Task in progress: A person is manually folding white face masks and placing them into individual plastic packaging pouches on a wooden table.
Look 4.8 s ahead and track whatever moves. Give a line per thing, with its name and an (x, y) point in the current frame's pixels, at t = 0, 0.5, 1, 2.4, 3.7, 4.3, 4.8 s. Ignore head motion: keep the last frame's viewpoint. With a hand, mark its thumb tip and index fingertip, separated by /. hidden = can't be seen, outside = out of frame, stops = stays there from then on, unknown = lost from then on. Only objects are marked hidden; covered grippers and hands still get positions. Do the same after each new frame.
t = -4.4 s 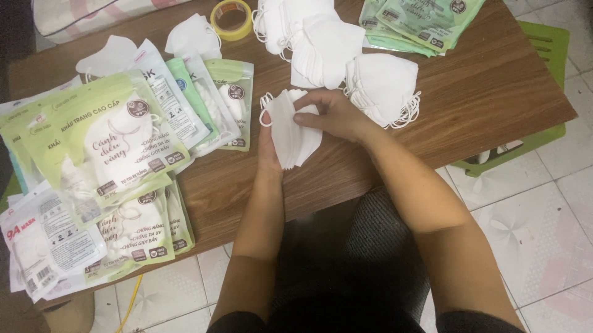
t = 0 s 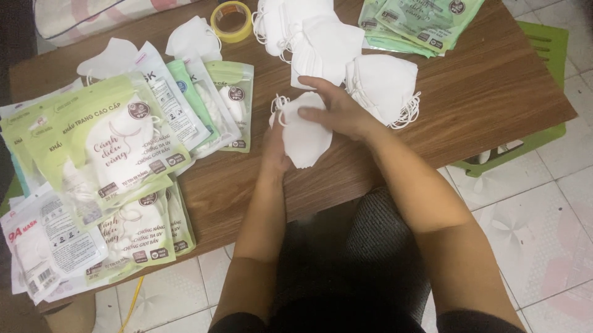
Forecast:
stack of white face masks: (304, 131) (297, 101) (290, 110) (290, 112) (290, 109) (227, 183) (266, 155)
light green plastic mask pouch: (430, 17) (430, 17) (430, 17) (430, 17) outside (315, 147) (325, 152)
left hand: (284, 105)/(293, 106) (274, 113)/(298, 108) (299, 118)/(291, 108) (306, 121)/(291, 108) (297, 115)/(279, 106) (251, 183)/(243, 173) (295, 161)/(282, 162)
right hand: (303, 113)/(300, 82) (320, 88)/(319, 66) (324, 112)/(316, 89) (371, 74)/(367, 65) (414, 49)/(407, 29) (283, 174)/(272, 173) (278, 165)/(287, 136)

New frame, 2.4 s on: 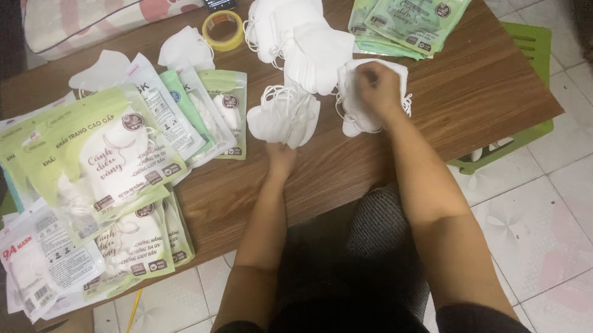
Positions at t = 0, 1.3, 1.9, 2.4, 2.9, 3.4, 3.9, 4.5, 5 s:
stack of white face masks: (284, 117) (283, 115) (224, 190) (262, 160) (328, 102) (334, 103) (335, 105) (330, 171) (332, 197)
light green plastic mask pouch: (415, 19) (401, 0) (310, 151) (320, 156) (300, 159) (289, 162) (282, 163) (275, 173) (278, 166)
left hand: (300, 126)/(284, 114) (291, 120)/(273, 112) (247, 189)/(239, 179) (290, 165)/(278, 167) (346, 165)/(326, 144) (336, 175)/(319, 146) (315, 172)/(309, 166) (311, 171)/(298, 156) (303, 172)/(301, 166)
right hand: (362, 77)/(357, 69) (402, 52)/(394, 34) (279, 179)/(268, 178) (274, 170)/(281, 141) (336, 100)/(343, 87) (339, 104)/(347, 87) (337, 106)/(345, 88) (335, 163)/(321, 142) (323, 188)/(314, 175)

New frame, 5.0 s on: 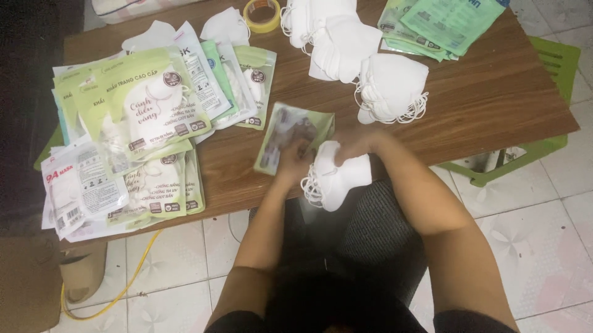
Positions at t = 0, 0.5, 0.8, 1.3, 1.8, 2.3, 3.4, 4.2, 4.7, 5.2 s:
stack of white face masks: (338, 176) (339, 167) (341, 123) (320, 143) (287, 160) (285, 180) (315, 186) (134, 103) (137, 93) (134, 92)
light green plastic mask pouch: (293, 141) (295, 128) (289, 131) (289, 142) (289, 157) (287, 176) (316, 177) (131, 103) (135, 96) (132, 94)
left hand: (316, 152)/(315, 147) (298, 149)/(297, 138) (302, 145)/(299, 134) (316, 147)/(316, 122) (328, 158)/(333, 134) (334, 168)/(346, 144) (287, 164)/(285, 163) (160, 117)/(101, 91) (193, 120)/(155, 82) (198, 120)/(154, 75)
right hand: (331, 164)/(325, 154) (336, 153)/(328, 142) (347, 118)/(346, 105) (320, 138)/(321, 127) (314, 152)/(317, 146) (330, 158)/(330, 150) (317, 138)/(313, 130) (325, 120)/(322, 114) (322, 124)/(322, 116) (391, 73)/(392, 71)

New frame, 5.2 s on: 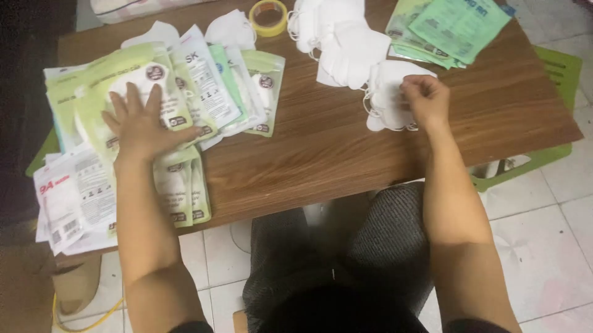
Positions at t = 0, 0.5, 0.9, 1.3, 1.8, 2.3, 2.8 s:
stack of white face masks: (398, 95) (396, 92) (395, 98) (387, 114) stops
left hand: (207, 130)/(160, 83) (336, 118)/(334, 109) (331, 113)/(335, 108) stops
right hand: (403, 82)/(404, 80) (405, 82)/(417, 66) (390, 89)/(407, 65) (381, 104)/(399, 77) (385, 107)/(400, 83) (382, 106)/(399, 72) (380, 110)/(389, 80)

